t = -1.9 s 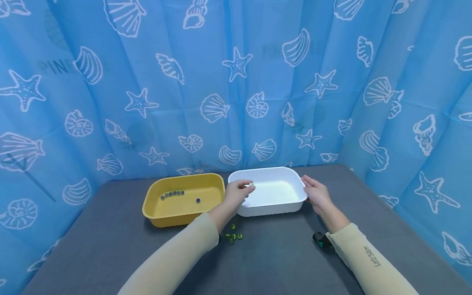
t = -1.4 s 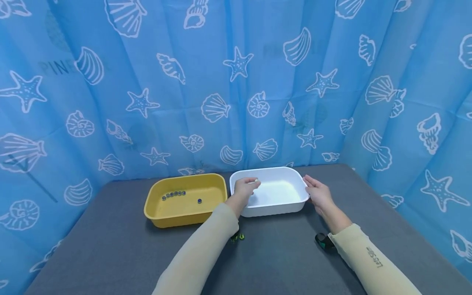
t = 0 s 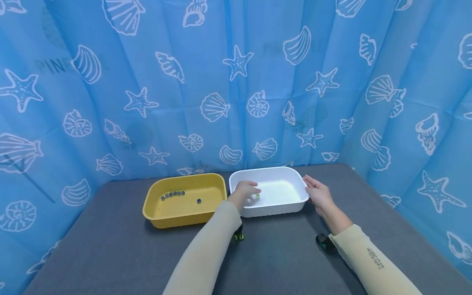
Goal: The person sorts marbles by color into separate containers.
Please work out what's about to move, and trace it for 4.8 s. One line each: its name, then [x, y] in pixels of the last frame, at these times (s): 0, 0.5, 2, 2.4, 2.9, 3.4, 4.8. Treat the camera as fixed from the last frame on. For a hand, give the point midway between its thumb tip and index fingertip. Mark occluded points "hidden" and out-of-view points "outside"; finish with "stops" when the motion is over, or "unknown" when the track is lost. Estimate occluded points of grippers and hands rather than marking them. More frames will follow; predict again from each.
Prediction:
left hand: [264, 190] [253, 186] [226, 241] [227, 241] [229, 236] [241, 217] [258, 178]

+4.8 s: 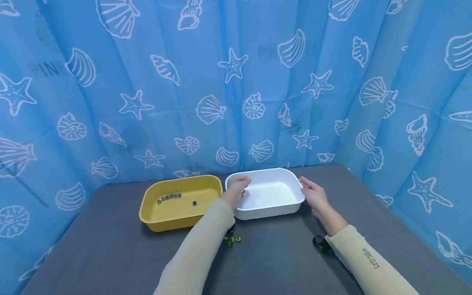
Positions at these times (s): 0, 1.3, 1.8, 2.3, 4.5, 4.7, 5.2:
left hand: [254, 180] [250, 175] [240, 186] [232, 207] [233, 239] stops

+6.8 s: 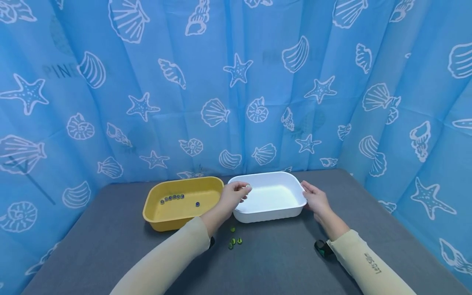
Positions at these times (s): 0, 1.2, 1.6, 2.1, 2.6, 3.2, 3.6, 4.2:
left hand: [255, 187] [262, 197] [260, 199] [260, 181] [253, 193] [239, 226] [237, 229] [239, 230]

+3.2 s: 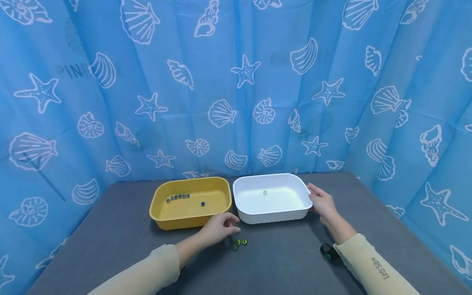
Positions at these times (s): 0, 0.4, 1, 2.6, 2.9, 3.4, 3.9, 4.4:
green glass marble: [238, 230] [238, 230] [238, 229] [241, 225] [244, 220] [249, 198] [257, 187] hidden
left hand: [244, 227] [242, 230] [244, 231] [249, 228] [252, 222] [256, 199] [264, 186] [265, 190]

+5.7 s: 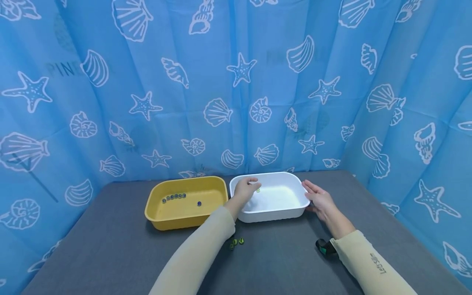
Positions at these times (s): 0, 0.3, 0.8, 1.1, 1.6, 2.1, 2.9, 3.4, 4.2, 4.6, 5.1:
left hand: [263, 182] [258, 184] [251, 206] [247, 223] [237, 238] [236, 246] [237, 248] [235, 242] [248, 215] [252, 205] [254, 194]

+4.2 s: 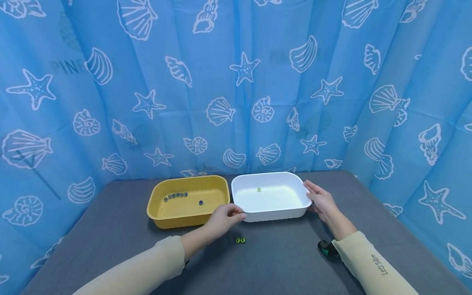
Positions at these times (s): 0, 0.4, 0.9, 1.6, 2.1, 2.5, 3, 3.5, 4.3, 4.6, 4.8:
left hand: [250, 216] [255, 206] [257, 194] [261, 187] [258, 198] [257, 197] [256, 177] [246, 194] [241, 234] [243, 238] [244, 240]

